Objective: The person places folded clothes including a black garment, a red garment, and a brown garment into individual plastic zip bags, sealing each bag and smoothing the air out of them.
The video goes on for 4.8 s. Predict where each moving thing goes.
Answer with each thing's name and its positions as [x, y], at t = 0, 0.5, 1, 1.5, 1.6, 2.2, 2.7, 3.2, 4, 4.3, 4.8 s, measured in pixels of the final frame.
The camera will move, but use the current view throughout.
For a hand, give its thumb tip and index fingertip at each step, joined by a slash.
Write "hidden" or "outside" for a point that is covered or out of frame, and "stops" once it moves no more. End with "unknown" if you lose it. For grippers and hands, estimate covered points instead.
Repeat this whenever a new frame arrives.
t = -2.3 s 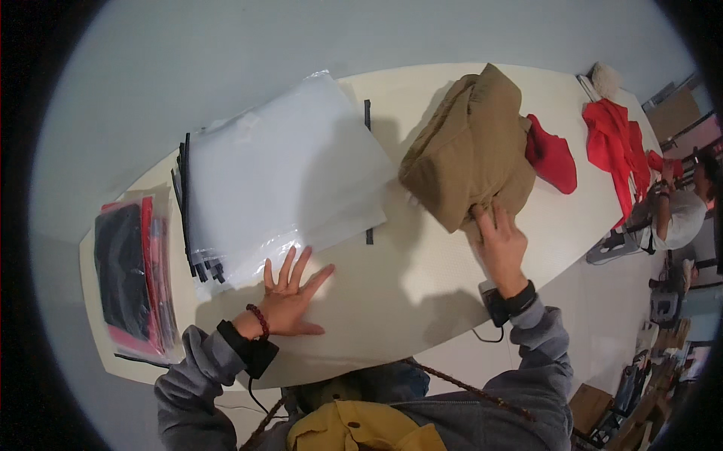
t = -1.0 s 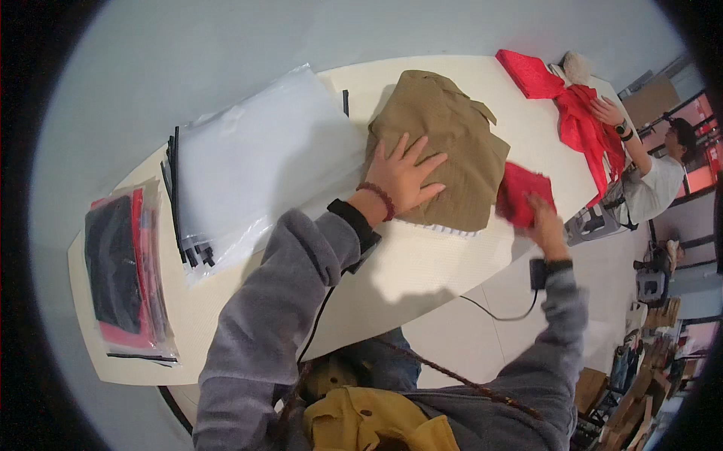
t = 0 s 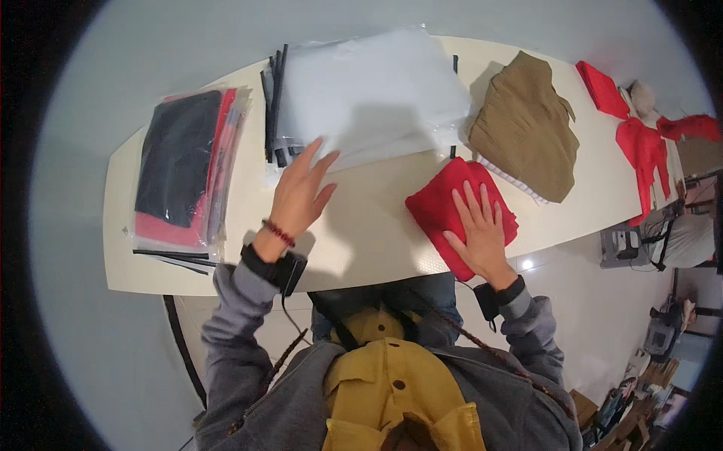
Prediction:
folded dark red garment: [461, 215] [460, 214] [460, 214] [460, 214] [460, 214] [460, 215] [440, 231] [439, 237] [421, 240] [390, 206] [362, 190]
clear plastic zip bag: [371, 92] [369, 92] [367, 100] [336, 160] stops
left hand: [330, 183]/[337, 152] [334, 160]/[347, 127] [284, 129]/[291, 121] [389, 259]/[394, 224] [388, 279]/[400, 241] [380, 278]/[377, 241] [391, 237]/[406, 220] [402, 229]/[404, 213] [375, 265]/[345, 225] [319, 187]/[322, 126] [292, 215]/[281, 189]

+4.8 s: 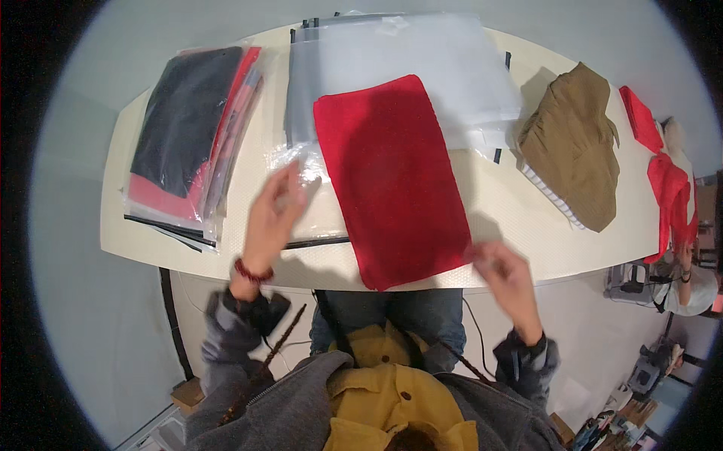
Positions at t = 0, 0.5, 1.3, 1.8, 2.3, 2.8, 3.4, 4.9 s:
folded dark red garment: [392, 180] [400, 182] [530, 254] [571, 267] [389, 307] [400, 288] [385, 146] [384, 160]
clear plastic zip bag: [357, 138] [357, 138] [355, 140] [371, 126] [370, 131] [367, 158] [390, 141] [396, 165]
left hand: [308, 197]/[298, 165] [399, 221]/[362, 176] [308, 252]/[322, 219] [333, 235]/[334, 227] [335, 233]/[334, 232] [389, 269]/[411, 255] [415, 271]/[456, 253] [336, 274]/[354, 254]
right hand: [468, 263]/[468, 248] [430, 190]/[445, 164] [528, 263]/[520, 261] [569, 317]/[559, 292] [412, 312]/[402, 296] [422, 304]/[409, 285] [397, 182]/[391, 142] [418, 289]/[441, 240]

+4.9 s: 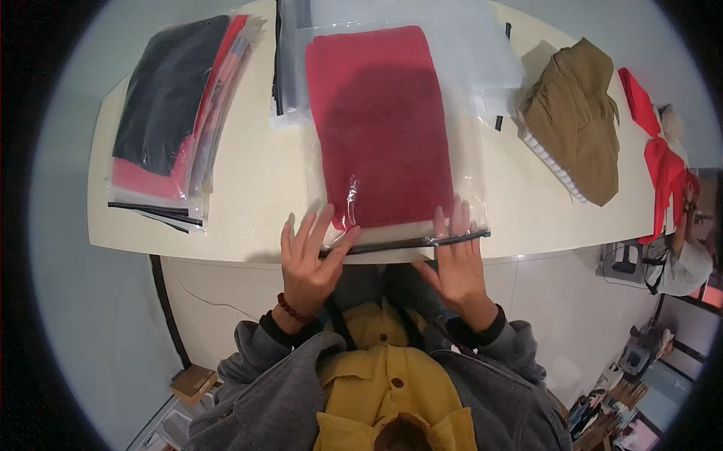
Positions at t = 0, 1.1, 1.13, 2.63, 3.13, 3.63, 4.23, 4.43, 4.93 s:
folded dark red garment: [381, 126] [376, 135] [376, 137] [359, 157] [363, 156] [364, 159] [364, 160] [366, 162] [374, 188]
clear plastic zip bag: [392, 133] [388, 145] [388, 146] [369, 175] [372, 174] [372, 175] [372, 176] [373, 178] [378, 205]
left hand: [330, 249]/[349, 226] [311, 233]/[323, 194] [304, 231]/[316, 194] [354, 320]/[358, 310] [343, 304]/[345, 297] [343, 307]/[343, 300] [352, 314]/[349, 304] [352, 313]/[348, 307] [277, 270]/[282, 275]
right hand: [417, 262]/[441, 211] [469, 252]/[460, 259] [466, 255]/[458, 262] [357, 311]/[358, 315] [352, 309]/[356, 309] [349, 309]/[349, 317] [358, 307]/[359, 317] [357, 310]/[362, 317] [399, 336]/[409, 336]

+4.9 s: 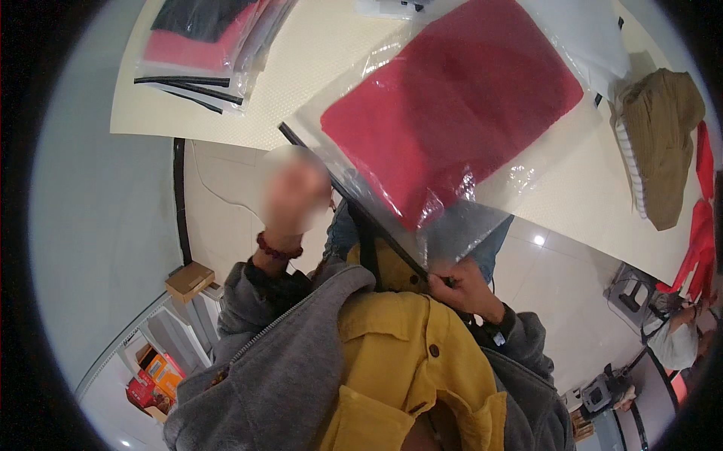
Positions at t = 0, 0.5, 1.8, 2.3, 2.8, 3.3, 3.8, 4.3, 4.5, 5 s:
folded dark red garment: [452, 113] [488, 136] [480, 144] [480, 144] [480, 144] [480, 144] [480, 144] [469, 139] [466, 136] [464, 197]
clear plastic zip bag: [450, 132] [498, 149] [483, 135] [483, 135] [483, 135] [483, 135] [483, 135] [472, 133] [468, 131] [480, 187]
left hand: [318, 170]/[321, 177] [341, 184]/[339, 181] [454, 99]/[488, 48] [459, 111]/[477, 62] [457, 105]/[481, 59] [421, 180]/[440, 116] [431, 178]/[433, 124] [359, 196]/[351, 193] [365, 203]/[362, 197] [336, 180]/[350, 175]
right hand: [430, 281]/[440, 284] [584, 268]/[576, 268] [507, 135]/[541, 84] [502, 141]/[526, 95] [508, 137]/[531, 95] [496, 211]/[525, 158] [500, 209]/[528, 166] [552, 135]/[578, 84] [548, 138]/[567, 100] [570, 270]/[572, 227]

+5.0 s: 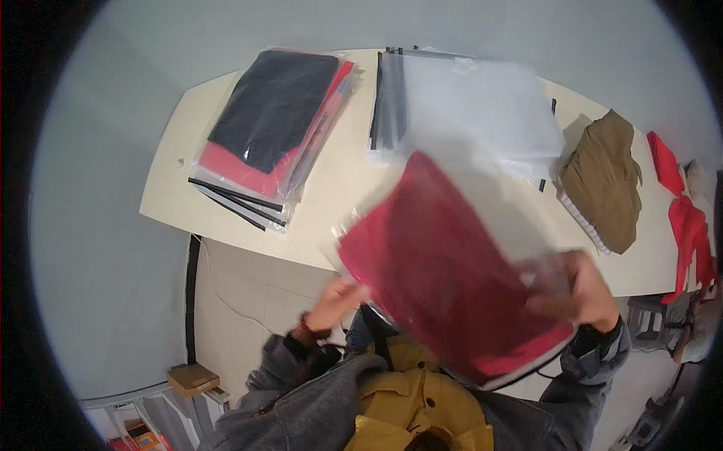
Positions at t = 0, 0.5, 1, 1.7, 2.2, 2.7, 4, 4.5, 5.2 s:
folded dark red garment: [446, 276] [259, 101] [255, 107] [263, 99] stops
clear plastic zip bag: [458, 271] [275, 114] [268, 124] [268, 115] stops
folded brown garment: [602, 180] [602, 180] [602, 180] [602, 180] [602, 180] [602, 180] [598, 201] [610, 242] [630, 242]
folded white striped garment: [582, 222] [582, 222] [582, 222] [582, 222] [582, 222] hidden [571, 256] [570, 242] [586, 247]
left hand: [359, 284]/[369, 281] [208, 112]/[204, 106] [206, 131]/[194, 118] [237, 110]/[238, 92] [491, 176]/[513, 149] [576, 211]/[595, 187] [567, 209]/[562, 170] [595, 247]/[565, 222] [575, 266]/[565, 246]
right hand: [527, 300]/[521, 274] [273, 136]/[281, 140] [291, 140]/[287, 144] [560, 270]/[549, 260] [629, 259]/[618, 261] [657, 210]/[667, 201] [614, 203]/[623, 195] [626, 256]/[636, 256] [637, 262]/[635, 252]

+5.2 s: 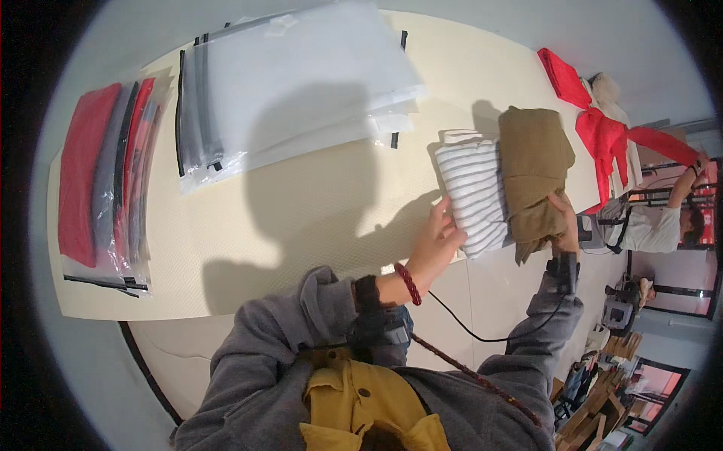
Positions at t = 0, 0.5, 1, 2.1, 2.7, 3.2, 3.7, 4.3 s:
folded brown garment: [535, 175] [456, 120] [307, 188] [316, 175] [318, 187] [320, 182] [321, 183] [326, 195]
folded white striped garment: [477, 195] [500, 189] stops
left hand: [465, 226]/[449, 201] [303, 156]/[360, 153] [215, 222]/[202, 186] [236, 73]/[254, 66] [273, 170]/[288, 143] [258, 111]/[281, 100] [260, 227]/[237, 183] [270, 248]/[253, 216]
right hand: [549, 195]/[544, 183] [479, 205]/[479, 161] [343, 298]/[324, 243] [407, 133]/[407, 124] [385, 160]/[420, 133] [424, 177]/[420, 147] [296, 218]/[283, 153] [349, 183]/[356, 140]

